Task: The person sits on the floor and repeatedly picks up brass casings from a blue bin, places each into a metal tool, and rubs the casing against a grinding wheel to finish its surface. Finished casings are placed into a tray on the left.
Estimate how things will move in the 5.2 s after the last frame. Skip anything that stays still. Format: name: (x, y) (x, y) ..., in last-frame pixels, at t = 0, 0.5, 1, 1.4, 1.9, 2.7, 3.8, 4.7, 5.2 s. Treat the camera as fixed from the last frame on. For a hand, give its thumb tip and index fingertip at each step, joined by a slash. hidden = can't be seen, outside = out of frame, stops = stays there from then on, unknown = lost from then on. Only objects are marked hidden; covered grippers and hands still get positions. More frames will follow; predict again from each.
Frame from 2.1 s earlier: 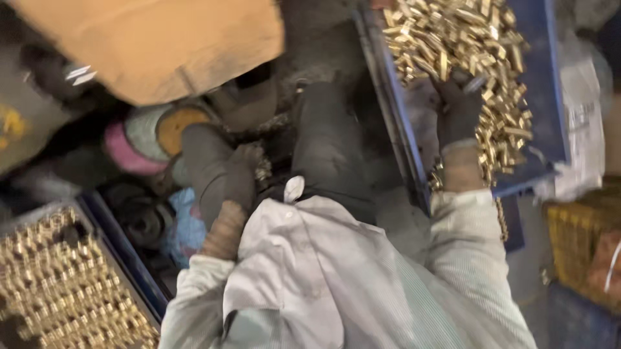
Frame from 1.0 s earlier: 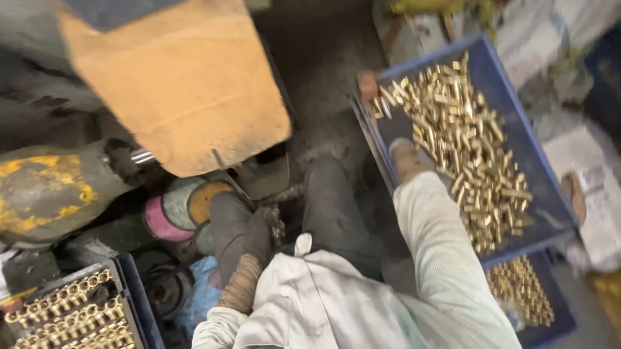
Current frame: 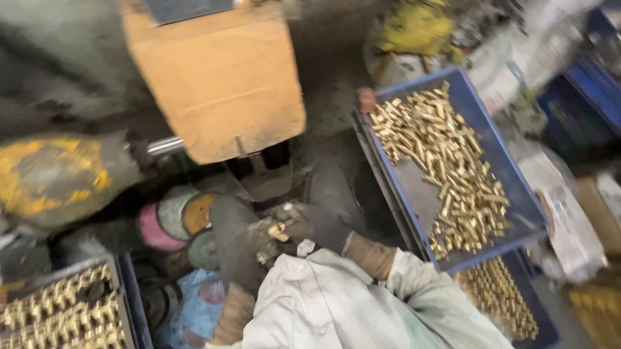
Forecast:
brass tee fitting: (278, 232) (279, 231) (291, 230) (290, 230) (280, 237) (264, 231) (266, 213) (263, 208) (262, 222)
steel holding rod: (288, 208) (296, 225) (307, 231) (305, 228) (301, 236) (290, 221) (293, 188) (288, 197) (287, 213)
reddish polishing compound block: (367, 100) (367, 100) (367, 100) (367, 100) (367, 100) (342, 133) (270, 211) (313, 175) (377, 101)
dirty frayed rag: (265, 250) (261, 237) (278, 223) (276, 246) (263, 242) (252, 242) (264, 217) (254, 221) (251, 238)
left hand: (277, 236)/(275, 229) (263, 236)/(261, 228) (278, 230)/(278, 228) (274, 226)/(278, 228) (266, 241)/(264, 231) (258, 239)/(257, 221) (262, 207)/(261, 199) (244, 205)/(251, 207) (250, 222)/(256, 222)
right hand: (290, 235)/(281, 224) (305, 228)/(301, 220) (308, 230)/(305, 223) (304, 224)/(305, 219) (298, 245)/(298, 248) (335, 153)/(339, 127) (276, 208)/(268, 212) (309, 191)/(307, 171) (368, 102)/(386, 90)

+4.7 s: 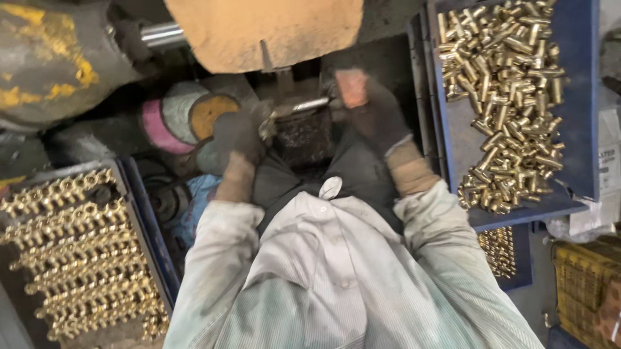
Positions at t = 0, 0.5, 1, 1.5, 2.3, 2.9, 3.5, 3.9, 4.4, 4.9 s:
brass tee fitting: (279, 112) (277, 131) (284, 136) (280, 137) (283, 119) (285, 126) (279, 109) (284, 116) (283, 125) (283, 119)
steel holding rod: (310, 105) (307, 125) (318, 130) (313, 127) (311, 111) (310, 122) (303, 101) (305, 108) (304, 114) (303, 108)
reddish polishing compound block: (351, 87) outside (436, 11) stops
dirty frayed rag: (267, 126) (263, 146) (269, 149) (263, 143) hidden hidden hidden hidden hidden hidden
left hand: (258, 105)/(265, 108) (264, 128)/(271, 128) (263, 127)/(272, 121) (252, 128)/(261, 119) (257, 109)/(255, 103) (271, 122)/(270, 119) (256, 104)/(255, 100) (267, 114)/(266, 101) (270, 125)/(270, 120) (268, 117)/(268, 107)
right hand: (341, 106)/(345, 79) outside (369, 104)/(370, 87) (328, 118)/(316, 117) (313, 105)/(312, 101) (314, 125)/(306, 124) (311, 92)/(311, 89) (313, 94)/(313, 95) (313, 113)/(313, 117) (313, 115)/(306, 103)

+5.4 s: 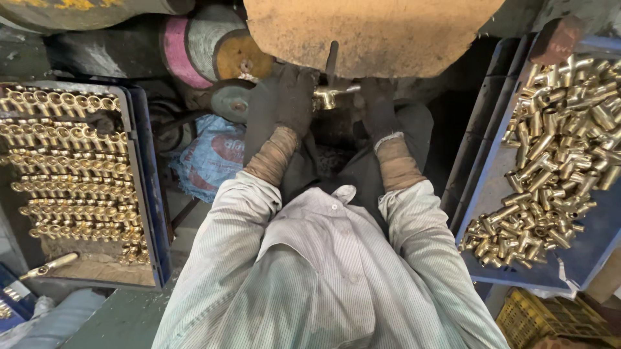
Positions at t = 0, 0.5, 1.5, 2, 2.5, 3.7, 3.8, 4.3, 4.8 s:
brass tee fitting: (326, 96) (332, 94) (338, 133) (350, 85) (354, 87) (344, 79) (347, 81) (349, 90) (354, 92)
steel holding rod: (351, 89) (355, 87) (366, 151) (370, 98) (376, 95) (365, 89) (363, 91) (368, 97) (370, 92)
dirty frayed rag: hidden hidden (321, 128) (337, 92) (344, 95) (333, 84) (336, 84) (340, 93) (342, 92)
left hand: (310, 83)/(313, 72) (315, 83)/(319, 74) (324, 110)/(328, 118) (330, 63)/(336, 80) (346, 86)/(346, 70) (328, 61)/(330, 66) (329, 56)/(332, 70) (336, 75)/(339, 75) (342, 85)/(341, 74)
right hand: (362, 102)/(360, 83) (364, 85)/(363, 84) (359, 163)/(362, 135) (366, 105)/(375, 101) (372, 107)/(378, 91) (359, 97)/(362, 86) (359, 97)/(364, 85) (362, 108)/(360, 90) (380, 109)/(368, 91)

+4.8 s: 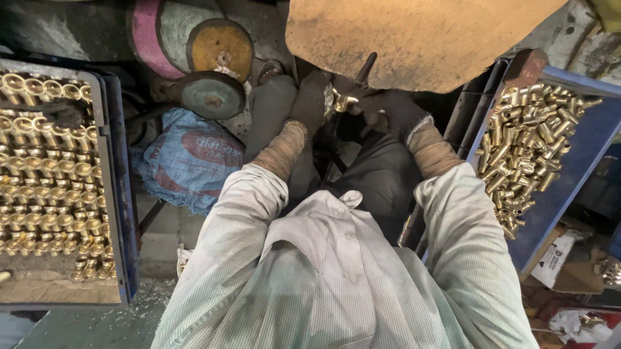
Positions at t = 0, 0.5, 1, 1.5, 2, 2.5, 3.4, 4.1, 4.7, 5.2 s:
brass tee fitting: (343, 101) (344, 108) (341, 106) (341, 102) (338, 102) (340, 182) (345, 168) (333, 105) (338, 105) (340, 108)
steel holding rod: (361, 103) (359, 109) (356, 115) (356, 107) (353, 107) (347, 215) (354, 204) (350, 119) (357, 111) (356, 111)
dirty frayed rag: (329, 100) (333, 103) (331, 102) (335, 103) (333, 105) (344, 142) (345, 134) (323, 107) (331, 103) (333, 104)
left hand: (329, 93)/(330, 82) (330, 98)/(329, 94) (323, 75)/(329, 69) (329, 73)/(340, 72) (325, 75)/(334, 78) (345, 148)/(354, 141) (353, 133)/(358, 129) (322, 96)/(321, 89) (327, 91)/(328, 84) (332, 90)/(333, 83)
right hand: (371, 121)/(359, 102) (388, 126)/(377, 114) (356, 125)/(353, 122) (371, 129)/(357, 121) (371, 127)/(362, 119) (343, 244)/(332, 209) (354, 222)/(336, 201) (354, 125)/(355, 117) (362, 124)/(367, 110) (365, 121)/(357, 125)

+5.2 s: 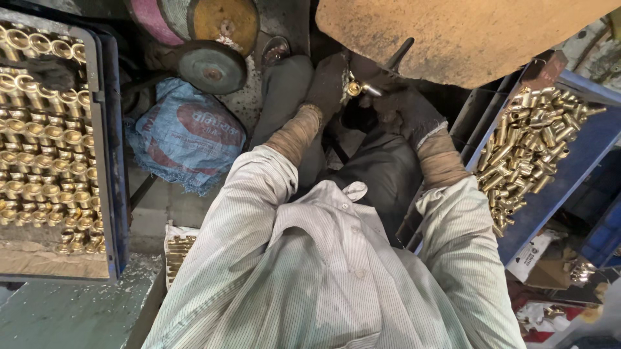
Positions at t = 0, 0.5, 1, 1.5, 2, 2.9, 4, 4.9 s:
brass tee fitting: (354, 87) (347, 77) (349, 181) (367, 192) (350, 102) (344, 82) (324, 85) (324, 88)
steel holding rod: (372, 91) (365, 82) (342, 219) (350, 231) (378, 133) (369, 91) (344, 85) (343, 88)
dirty frayed rag: (345, 82) (338, 71) (370, 139) (381, 144) (328, 98) (326, 76) (309, 83) (317, 89)
left hand: (347, 67)/(347, 60) (338, 70)/(336, 47) (368, 152)/(373, 147) (375, 151)/(389, 143) (332, 69)/(341, 73) (330, 76)/(340, 66) (300, 82)/(303, 70) (316, 68)/(317, 55)
right hand: (381, 102)/(371, 106) (375, 98)/(372, 99) (324, 251)/(319, 203) (330, 256)/(335, 215) (373, 138)/(381, 128) (379, 99)/(375, 93) (374, 75)/(372, 83) (351, 87)/(348, 81)

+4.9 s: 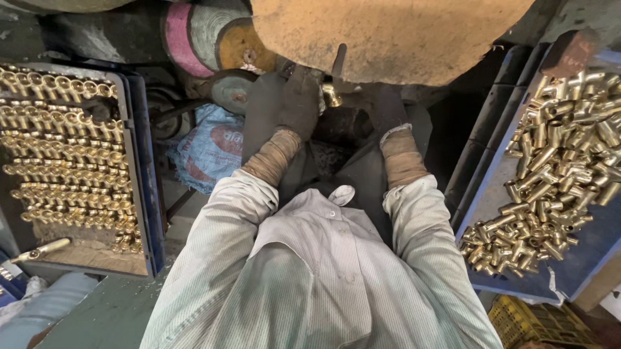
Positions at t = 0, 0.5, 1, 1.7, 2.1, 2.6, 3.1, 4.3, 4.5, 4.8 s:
brass tee fitting: (331, 93) (348, 83) (342, 79) (334, 109) (357, 155) (360, 159) (351, 95) (355, 82) stops
steel holding rod: (353, 91) (367, 79) (364, 73) (357, 132) (348, 192) (351, 196) (362, 140) (370, 84) (372, 84) (378, 86)
dirty frayed rag: (320, 94) (336, 88) (329, 82) (321, 98) (377, 118) (379, 125) (342, 80) (348, 81) stops
left hand: (315, 75)/(317, 63) (324, 70)/(323, 65) (321, 67)/(318, 51) (325, 82)/(332, 78) (378, 117)/(386, 119) (380, 128)/(390, 125) (356, 67)/(360, 68) (351, 74)/(346, 65) stops
right hand: (361, 89)/(358, 84) (375, 71)/(380, 61) (385, 51)/(379, 54) (371, 142)/(357, 130) (326, 220)/(335, 186) (327, 222)/(340, 187) (357, 154)/(368, 130) (392, 93)/(387, 83) (392, 96)/(384, 86) (390, 100)/(388, 86)

